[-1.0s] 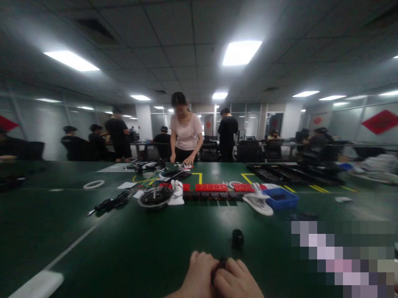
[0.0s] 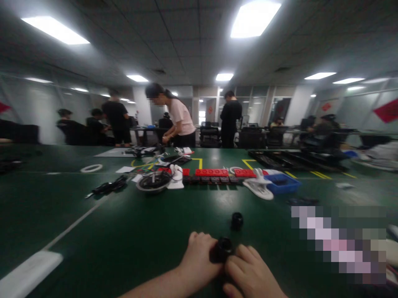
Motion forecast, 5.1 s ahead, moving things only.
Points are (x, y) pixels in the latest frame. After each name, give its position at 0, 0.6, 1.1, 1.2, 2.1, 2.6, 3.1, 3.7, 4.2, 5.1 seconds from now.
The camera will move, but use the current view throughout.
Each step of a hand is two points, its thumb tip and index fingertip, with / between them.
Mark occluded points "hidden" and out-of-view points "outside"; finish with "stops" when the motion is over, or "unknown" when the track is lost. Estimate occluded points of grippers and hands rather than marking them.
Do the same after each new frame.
black cylindrical plastic connector: (222, 249) (222, 248) (223, 250) (223, 250) (222, 265) (223, 263) hidden hidden (221, 256) (219, 246)
left hand: (224, 260)/(220, 258) (223, 260)/(219, 256) (225, 263)/(219, 260) (226, 264)/(219, 261) (231, 278)/(226, 272) (228, 275)/(225, 270) (222, 268)/(222, 266) (220, 264)/(222, 257) (220, 263)/(224, 264) (217, 255)/(213, 256)
right hand: (224, 281)/(228, 280) (228, 266)/(238, 265) (227, 259)/(239, 255) (227, 259)/(238, 255) (222, 250)/(230, 255) (217, 253)/(226, 257) (213, 269)/(225, 262) outside/(222, 275) outside/(220, 279) (219, 285)/(229, 273)

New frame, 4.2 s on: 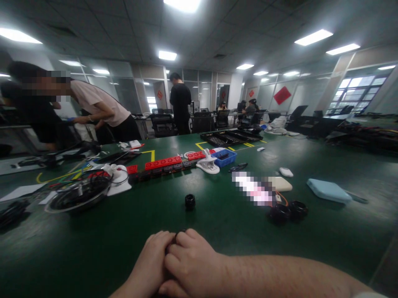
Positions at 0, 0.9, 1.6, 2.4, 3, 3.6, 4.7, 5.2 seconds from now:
black cylindrical plastic connector: (173, 243) (171, 235) (171, 235) (174, 245) (172, 247) (169, 253) hidden hidden
left hand: (174, 250)/(179, 247) (171, 243)/(167, 247) (175, 244)/(166, 249) (183, 252)/(176, 252) (181, 253)/(176, 252) (173, 246)/(175, 247) unknown
right hand: outside/(172, 266) (169, 274)/(180, 255) (174, 249)/(188, 237) (172, 239)/(182, 236) (169, 242)/(176, 238) (158, 278)/(170, 254) (163, 289)/(161, 255) unknown

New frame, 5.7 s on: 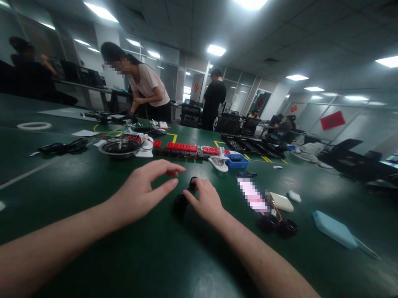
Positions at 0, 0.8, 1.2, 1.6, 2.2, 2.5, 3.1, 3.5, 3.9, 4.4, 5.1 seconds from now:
black cylindrical plastic connector: (182, 204) (176, 202) (175, 202) (175, 202) (173, 203) (175, 201) (177, 200) (178, 201) (181, 200) (179, 201) (173, 203)
left hand: (169, 184)/(173, 174) (176, 209)/(181, 203) (178, 210)/(183, 201) (179, 211)/(181, 203) (174, 209)/(180, 205) (174, 209)/(181, 203) (179, 209)/(181, 203) (178, 211)/(181, 204) (174, 205)/(172, 193) (176, 211)/(179, 203) (171, 207)/(180, 200)
right hand: (184, 192)/(190, 184) (179, 205)/(177, 197) (183, 204)/(175, 196) (183, 201)/(177, 194) (171, 216)/(170, 208) (173, 217)/(176, 215) (179, 200)/(184, 196) (175, 205)/(181, 196) (176, 206)/(181, 196) (175, 206)/(180, 196) (172, 209)/(171, 196)

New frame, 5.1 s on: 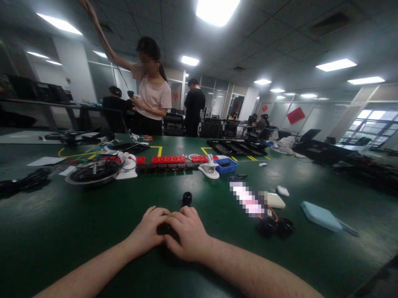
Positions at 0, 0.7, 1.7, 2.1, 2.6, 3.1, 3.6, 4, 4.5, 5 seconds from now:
black cylindrical plastic connector: (167, 229) (168, 223) (167, 220) (167, 220) (169, 222) (169, 225) (170, 226) (169, 226) (166, 229) (163, 229)
right hand: (166, 239)/(163, 223) (159, 257)/(166, 245) (174, 230)/(178, 228) (173, 230)/(176, 217) (167, 235)/(172, 215) (168, 234)/(170, 217) (169, 235)/(170, 217) (169, 236)/(169, 217) (161, 241)/(164, 224) (154, 257)/(164, 240)

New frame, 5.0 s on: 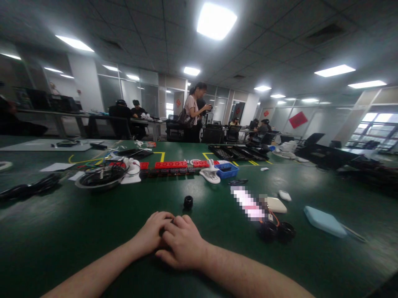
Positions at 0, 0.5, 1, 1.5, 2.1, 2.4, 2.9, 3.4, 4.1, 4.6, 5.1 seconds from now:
black cylindrical plastic connector: (165, 231) (169, 223) (169, 222) (169, 221) (170, 224) (171, 228) (171, 232) (169, 234) (166, 234) (171, 235) (170, 234)
left hand: (169, 233)/(177, 227) (167, 232)/(174, 221) (171, 232)/(172, 221) (173, 232)/(173, 220) (174, 236)/(174, 223) (174, 240)/(176, 227) (172, 245)/(179, 230) (170, 245)/(179, 227) (172, 246)/(179, 229) (174, 245)/(179, 230) (174, 243)/(178, 230)
right hand: (156, 258)/(166, 241) (159, 259)/(168, 245) (170, 238)/(176, 235) (175, 228)/(181, 227) (172, 229)/(180, 223) (167, 236)/(179, 224) (171, 243)/(171, 224) (169, 246)/(169, 231) (170, 247)/(165, 235) (169, 244)/(166, 224) (165, 244)/(165, 226)

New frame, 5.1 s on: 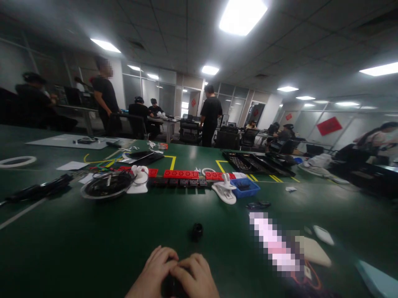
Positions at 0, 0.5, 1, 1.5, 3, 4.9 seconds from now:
left hand: (176, 296)/(182, 274) outside/(182, 279) (171, 294)/(182, 280) (172, 289)/(179, 271) outside/(171, 287) unknown
right hand: outside/(166, 276) (175, 296)/(169, 277) outside outside outside/(176, 277) unknown

